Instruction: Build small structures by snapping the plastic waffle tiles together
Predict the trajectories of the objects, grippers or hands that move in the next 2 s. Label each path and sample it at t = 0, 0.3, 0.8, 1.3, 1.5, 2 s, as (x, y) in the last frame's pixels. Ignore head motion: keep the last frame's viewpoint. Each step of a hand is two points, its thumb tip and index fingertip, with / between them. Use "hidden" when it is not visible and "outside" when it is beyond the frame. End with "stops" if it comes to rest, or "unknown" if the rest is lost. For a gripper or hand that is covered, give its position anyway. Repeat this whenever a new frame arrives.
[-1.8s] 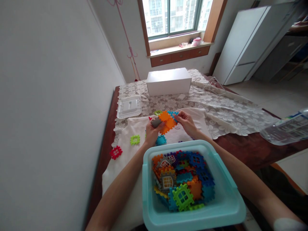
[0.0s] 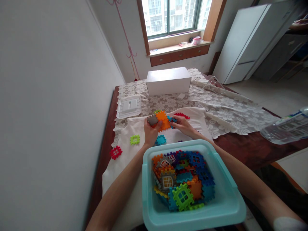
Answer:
joined orange, gray and blue waffle tiles: (163, 120) (163, 120) (162, 120) (163, 120) (167, 122) (168, 126)
left hand: (163, 121)/(155, 119) (162, 120)/(155, 119) (160, 120)/(154, 118) (156, 117)/(156, 118) (162, 119)/(162, 121) (167, 122)/(166, 124)
right hand: (169, 124)/(167, 122) (169, 124)/(167, 123) (168, 124)/(167, 123) (170, 121)/(169, 121) (173, 115)/(173, 116) (168, 122)/(169, 119)

